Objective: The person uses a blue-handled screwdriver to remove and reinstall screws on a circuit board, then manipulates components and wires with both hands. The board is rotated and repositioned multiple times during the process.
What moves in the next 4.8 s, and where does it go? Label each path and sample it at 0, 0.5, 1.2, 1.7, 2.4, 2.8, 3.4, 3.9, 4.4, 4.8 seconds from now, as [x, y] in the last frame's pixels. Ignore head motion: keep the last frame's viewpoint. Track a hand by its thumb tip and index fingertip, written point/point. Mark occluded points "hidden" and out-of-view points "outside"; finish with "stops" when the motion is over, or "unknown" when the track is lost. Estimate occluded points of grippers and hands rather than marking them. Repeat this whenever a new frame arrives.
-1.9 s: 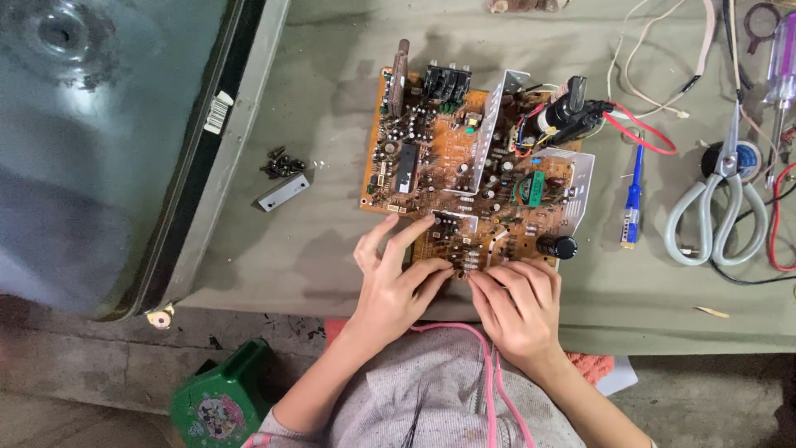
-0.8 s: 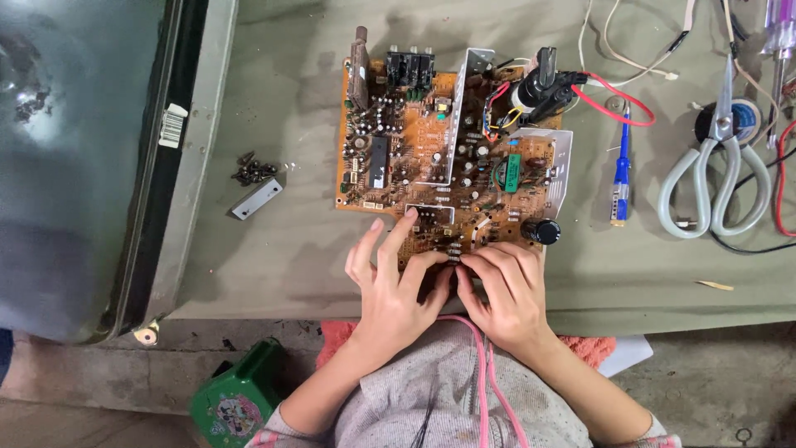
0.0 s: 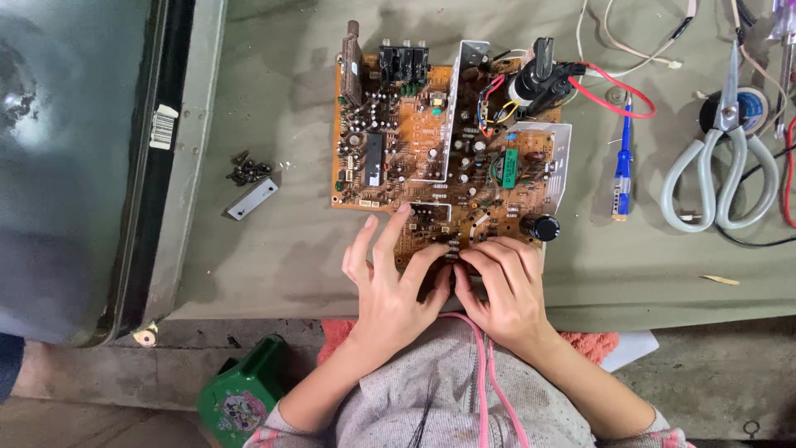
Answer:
left hand: [445, 263]/[442, 250] [447, 264]/[444, 250] [497, 273]/[486, 259] [500, 271]/[488, 257] [531, 264]/[533, 246] [520, 274]/[511, 245] [457, 222]/[457, 207] [438, 213]/[438, 200] [471, 202]/[477, 203] [473, 196]/[476, 201]
right hand: [456, 264]/[461, 253] [461, 263]/[464, 251] [535, 266]/[543, 254] [547, 265]/[546, 249] [565, 252]/[563, 251] [572, 248]/[570, 242] [544, 224]/[541, 211] [502, 200]/[494, 198] [497, 209]/[494, 208] [495, 210]/[496, 210]

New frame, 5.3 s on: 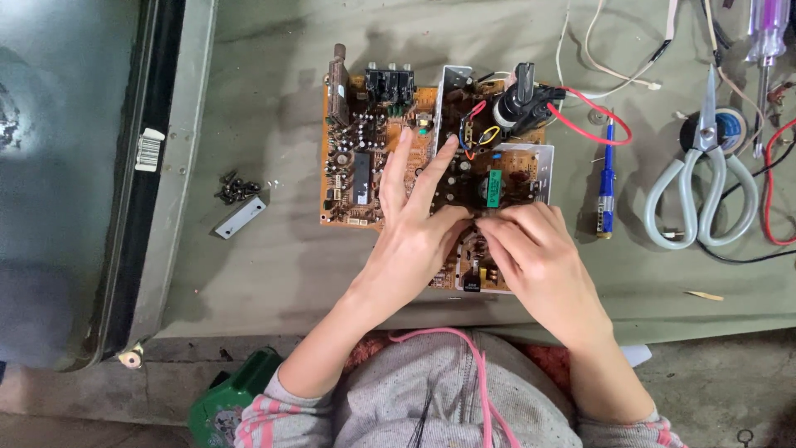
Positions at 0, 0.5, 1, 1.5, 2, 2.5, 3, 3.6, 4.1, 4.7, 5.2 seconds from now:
left hand: [454, 215]/[463, 220] [465, 219]/[465, 221] [526, 185]/[513, 203] [537, 172]/[541, 176] [496, 147]/[508, 173] [497, 146]/[506, 175] [497, 151]/[510, 174] [505, 149]/[508, 180] [508, 151]/[508, 181] [507, 150]/[509, 179] [500, 156]/[509, 179]
right hand: [490, 230]/[481, 225] [554, 211]/[550, 205] [556, 209]/[549, 198] [572, 206]/[561, 195] [561, 212]/[565, 190] [547, 221]/[561, 190] [546, 218]/[556, 190] [548, 220]/[557, 191] stops

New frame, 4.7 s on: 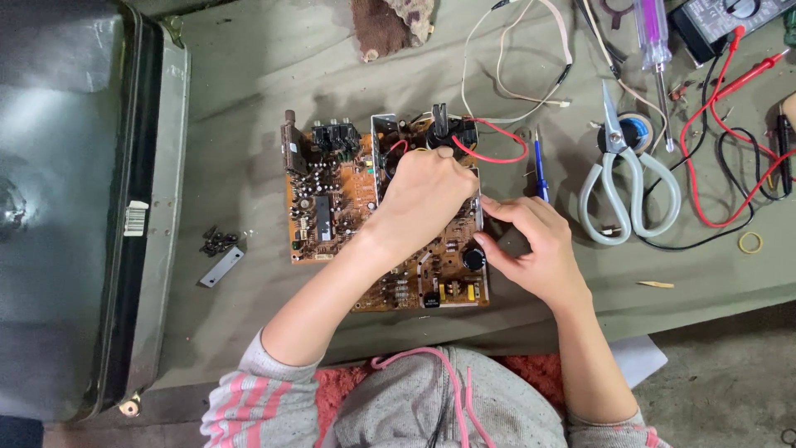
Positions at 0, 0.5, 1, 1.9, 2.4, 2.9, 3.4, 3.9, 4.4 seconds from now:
left hand: [436, 176]/[441, 200] [436, 181]/[445, 200] [437, 184]/[444, 200] [441, 175]/[448, 199] [436, 181]/[445, 204] [443, 188]/[452, 210] stops

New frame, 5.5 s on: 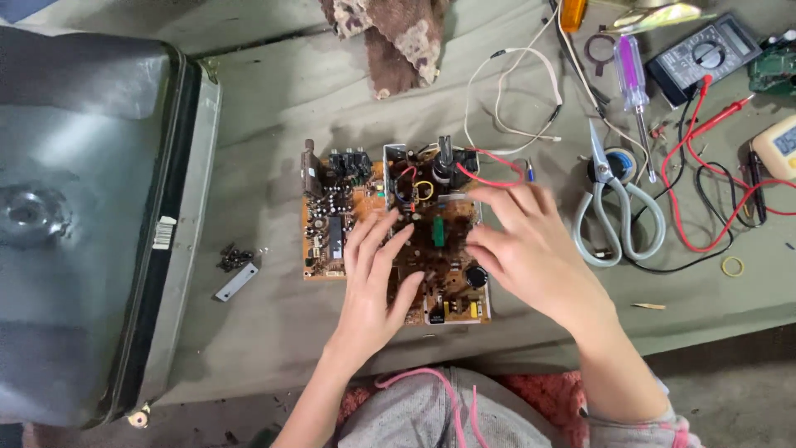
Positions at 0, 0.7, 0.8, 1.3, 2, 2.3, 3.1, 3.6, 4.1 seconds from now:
left hand: [420, 268]/[414, 227] [370, 273]/[387, 229] [370, 274]/[388, 231] [369, 279]/[391, 236] [371, 280]/[393, 240] [370, 281]/[394, 242] [366, 283]/[390, 252] [422, 335]/[391, 264] [412, 337]/[379, 257]
right hand: [472, 239]/[480, 241] [470, 243]/[472, 246] [470, 242]/[471, 247] [472, 239]/[469, 241] [468, 245]/[466, 245] [466, 238]/[460, 234] [459, 245]/[453, 238] [425, 278]/[422, 266] [436, 272]/[426, 264]

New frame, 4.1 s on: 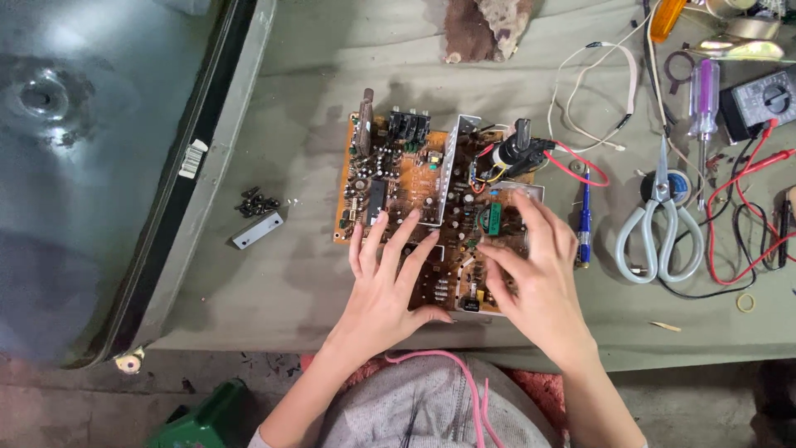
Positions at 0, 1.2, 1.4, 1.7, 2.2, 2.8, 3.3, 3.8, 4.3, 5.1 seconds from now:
right hand: [494, 261]/[483, 251] [489, 254]/[477, 246] [489, 254]/[477, 243] [488, 255]/[476, 246] [484, 253]/[475, 244] [474, 247]/[475, 244] [457, 229]/[460, 224] [460, 228]/[462, 228] [462, 211]/[461, 213] [463, 203]/[461, 203]

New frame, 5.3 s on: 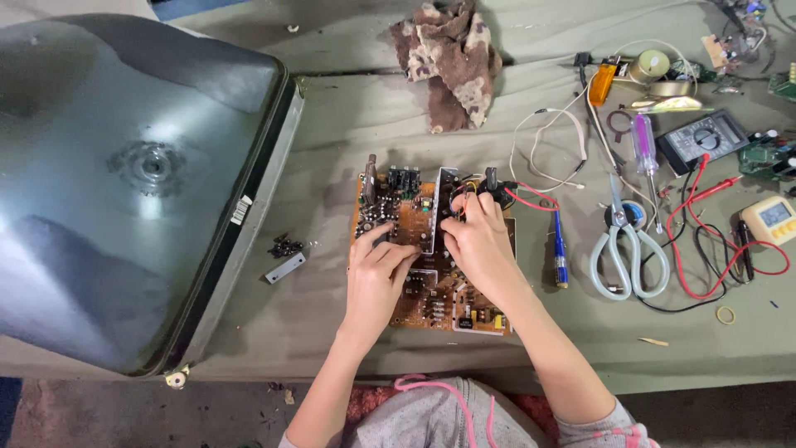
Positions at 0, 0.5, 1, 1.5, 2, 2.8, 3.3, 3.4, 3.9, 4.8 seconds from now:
orange-brown TV circuit board with wires: [434, 248] [434, 248] [432, 250] [462, 247] [468, 250] [469, 242] stops
left hand: [413, 254]/[417, 253] [416, 247]/[413, 232] [428, 194]/[458, 191] [435, 221]/[426, 205] [428, 262]/[419, 250] [419, 317]/[409, 266] [416, 315]/[408, 265] [416, 312]/[408, 264] [415, 310]/[409, 267] [422, 291]/[424, 272]
right hand: [449, 234]/[448, 232] [514, 253]/[519, 235] [485, 288]/[519, 282] [553, 230]/[568, 215] [485, 184]/[486, 163] [435, 281]/[434, 282] [431, 273]/[425, 276] [431, 272]/[427, 274] [446, 276]/[438, 270] [448, 292]/[437, 290]

